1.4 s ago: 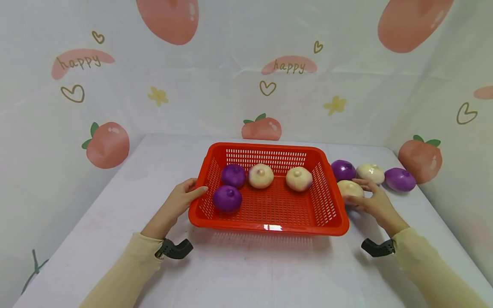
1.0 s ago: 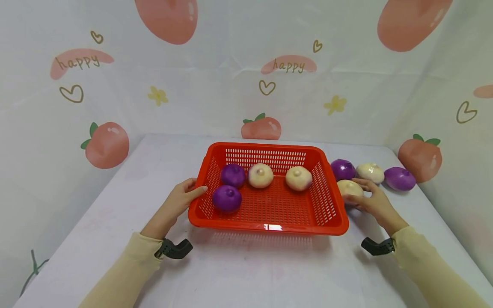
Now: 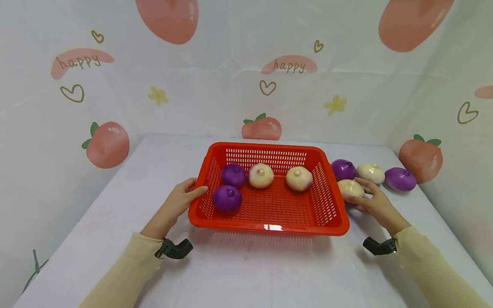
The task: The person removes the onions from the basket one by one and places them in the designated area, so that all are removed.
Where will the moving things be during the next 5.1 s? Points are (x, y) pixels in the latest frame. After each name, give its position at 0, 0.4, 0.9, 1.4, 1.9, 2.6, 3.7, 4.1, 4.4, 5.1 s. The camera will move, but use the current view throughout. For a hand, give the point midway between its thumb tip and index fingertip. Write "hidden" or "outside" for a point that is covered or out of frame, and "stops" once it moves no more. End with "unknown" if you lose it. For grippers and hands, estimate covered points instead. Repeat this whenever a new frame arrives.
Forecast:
purple onion: (227, 199) (227, 199) (227, 199) (227, 199) (227, 199) (227, 199) (229, 202) (235, 187) (248, 168) (329, 150)
right hand: (351, 187) (355, 185) (355, 154) (294, 141) (238, 164) (225, 192) (227, 201) (233, 186) (247, 166) (332, 149)

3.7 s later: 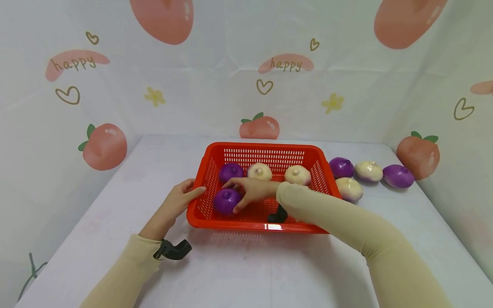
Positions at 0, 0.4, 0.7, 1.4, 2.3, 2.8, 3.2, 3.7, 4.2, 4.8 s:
purple onion: (227, 202) (233, 187) (246, 167) (326, 149) (389, 185) (387, 197) (380, 196) stops
right hand: (225, 201) (231, 186) (245, 166) (329, 147) (393, 183) (391, 194) (386, 194) stops

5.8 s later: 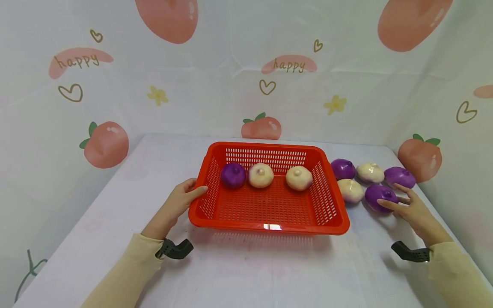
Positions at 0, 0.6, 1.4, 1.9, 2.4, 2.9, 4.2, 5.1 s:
white onion: (299, 178) (299, 178) (299, 178) (299, 178) (299, 178) (296, 180) (291, 177) (339, 144)
right hand: (390, 192) (385, 166) (338, 142) (306, 146) (292, 161) (288, 171) (286, 175) (339, 139)

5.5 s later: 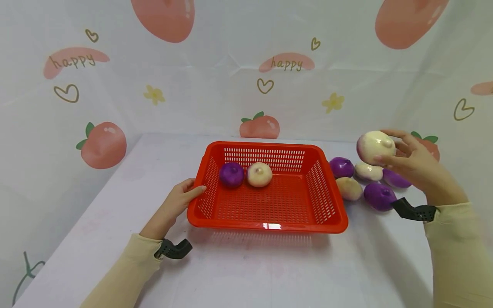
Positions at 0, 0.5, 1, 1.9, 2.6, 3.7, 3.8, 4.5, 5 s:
white onion: (376, 148) (408, 170) (422, 188) (414, 202) stops
right hand: (379, 145) (413, 167) (426, 183) (421, 199) (420, 197) (424, 195) (424, 195) unknown

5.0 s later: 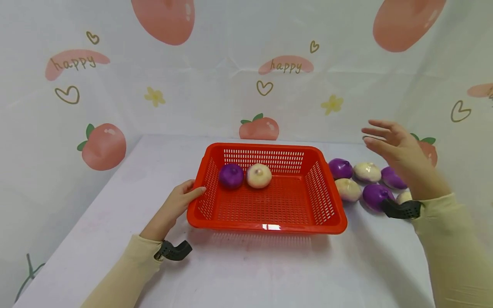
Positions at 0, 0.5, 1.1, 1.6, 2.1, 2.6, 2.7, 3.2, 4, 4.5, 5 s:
white onion: (259, 176) (259, 176) (259, 176) (258, 178) (257, 179) (270, 157) (278, 154) (332, 161) (378, 201) (361, 214) (359, 216)
right hand: (368, 132) (282, 138) (256, 158) (253, 175) (251, 178) (265, 156) (273, 153) (328, 157) (377, 197) (360, 211) (357, 213)

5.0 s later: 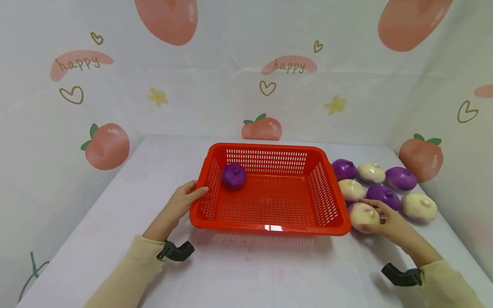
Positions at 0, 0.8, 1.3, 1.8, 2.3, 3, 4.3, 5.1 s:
right hand: (361, 214) (361, 215) (360, 215) (363, 215) (375, 215) (350, 160) (232, 162) (229, 177)

